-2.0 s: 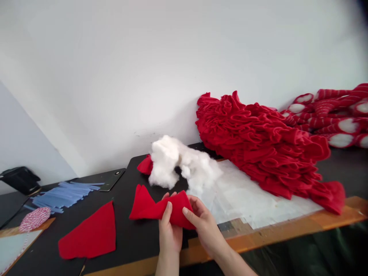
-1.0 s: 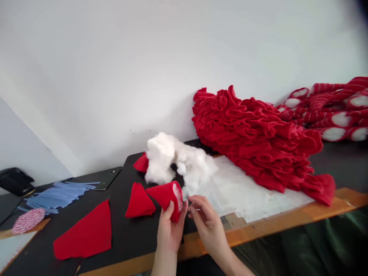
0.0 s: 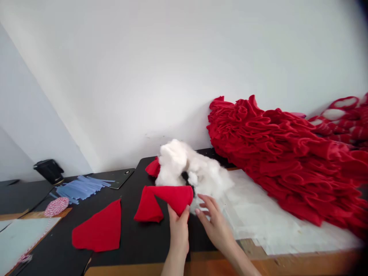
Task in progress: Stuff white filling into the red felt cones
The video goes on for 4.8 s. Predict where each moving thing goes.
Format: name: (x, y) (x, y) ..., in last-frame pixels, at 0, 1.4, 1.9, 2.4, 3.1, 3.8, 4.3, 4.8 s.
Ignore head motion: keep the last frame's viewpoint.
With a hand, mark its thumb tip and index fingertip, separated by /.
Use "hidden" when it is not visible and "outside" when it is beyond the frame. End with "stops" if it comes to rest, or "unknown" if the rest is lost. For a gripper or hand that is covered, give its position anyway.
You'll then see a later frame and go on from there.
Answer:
red felt cone: (174, 197) (172, 205) (171, 208) (172, 206) (183, 199) (179, 211) (177, 216) (171, 217)
right hand: (198, 206)/(198, 195) (187, 221)/(184, 228) (187, 213)/(182, 202) (181, 218)/(181, 223) (192, 206)/(188, 200) (198, 219)/(189, 213) (194, 215)/(188, 214) (176, 236)/(166, 220)

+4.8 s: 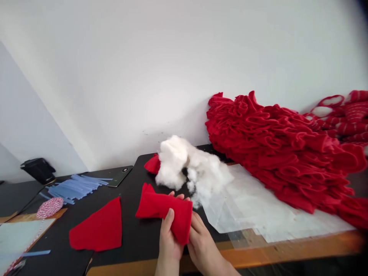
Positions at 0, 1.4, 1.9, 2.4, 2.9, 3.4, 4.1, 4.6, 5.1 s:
red felt cone: (175, 213) (173, 208) (174, 209) (174, 207) (182, 210) (185, 218) (185, 221) (184, 215) (177, 213)
left hand: (172, 207)/(173, 196) (169, 200)/(175, 195) (166, 201)/(173, 195) (164, 202)/(173, 196) (187, 213)/(178, 196) (189, 216)/(187, 207) (190, 219)/(181, 204) (185, 212)/(179, 200) (181, 210)/(181, 203)
right hand: (182, 231)/(171, 216) (173, 227)/(165, 225) (186, 230)/(172, 225) (184, 229)/(172, 222) (194, 209)/(190, 209) (196, 213)/(191, 211) (195, 221)/(187, 213) (197, 217)/(192, 207) (197, 221)/(193, 207)

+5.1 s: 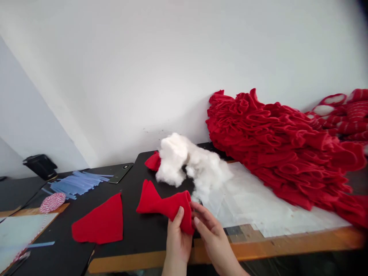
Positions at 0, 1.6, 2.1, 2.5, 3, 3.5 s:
red felt cone: (178, 209) hidden (36, 184) stops
red felt cone: (148, 199) (148, 199) (148, 199) (148, 199) (157, 199) (165, 196)
tuft of white filling: hidden hidden hidden hidden (200, 195) (213, 198)

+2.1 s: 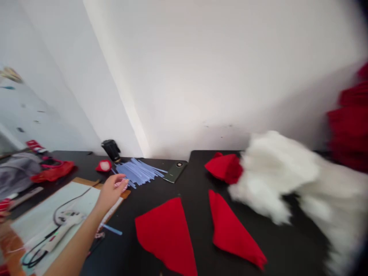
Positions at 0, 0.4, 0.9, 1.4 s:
red felt cone: (233, 232) (233, 232) (247, 237) (275, 245)
left hand: (131, 180)/(128, 178) (231, 259)/(233, 228) (254, 252)/(260, 254) (263, 219)/(262, 214)

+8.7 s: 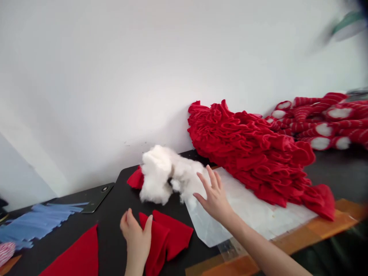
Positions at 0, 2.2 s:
tuft of white filling: (195, 188) (211, 185)
right hand: (198, 196)/(196, 178) (224, 169)/(224, 172)

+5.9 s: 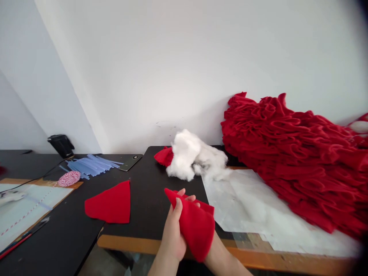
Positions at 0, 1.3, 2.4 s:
red felt cone: (194, 222) (193, 217) (205, 217)
left hand: (177, 198)/(183, 193) (187, 205)/(190, 198) (206, 212)/(207, 199)

